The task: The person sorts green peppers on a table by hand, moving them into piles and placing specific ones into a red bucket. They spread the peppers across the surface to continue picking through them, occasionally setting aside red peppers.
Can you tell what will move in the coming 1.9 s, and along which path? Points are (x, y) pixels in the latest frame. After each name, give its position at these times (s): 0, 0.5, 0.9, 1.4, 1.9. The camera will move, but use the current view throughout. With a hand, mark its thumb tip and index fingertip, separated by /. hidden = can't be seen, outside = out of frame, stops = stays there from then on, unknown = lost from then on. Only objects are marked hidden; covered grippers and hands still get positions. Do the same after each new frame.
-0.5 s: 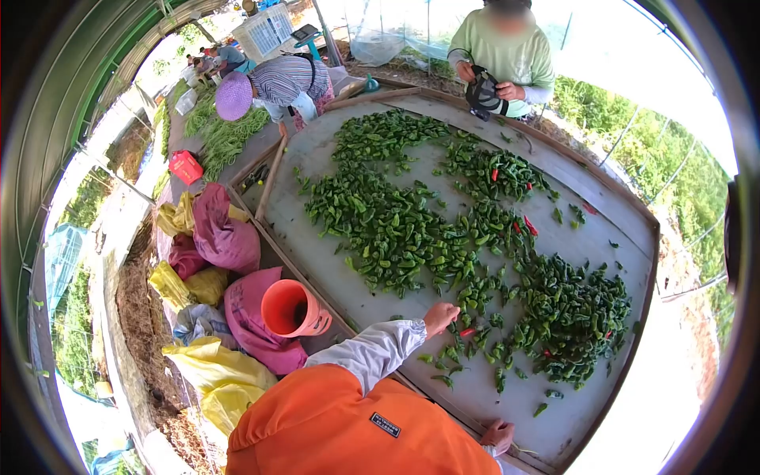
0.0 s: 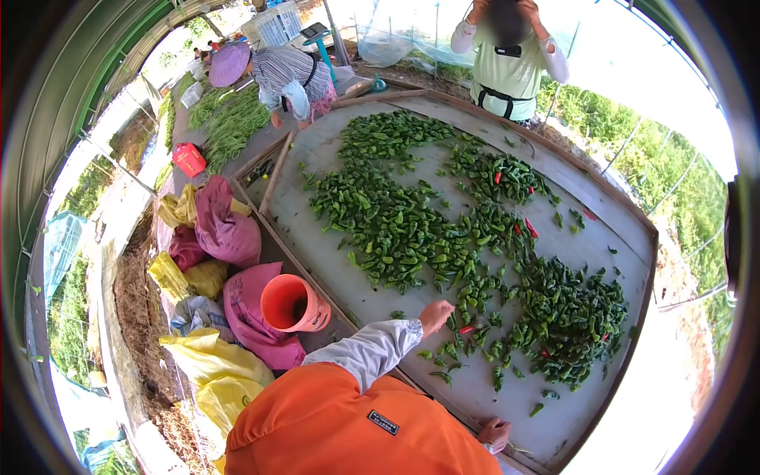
left hand: (450, 309)/(453, 312) (450, 314)/(449, 314) (465, 315)/(463, 314) (477, 330)/(473, 322) (471, 335)/(466, 329)

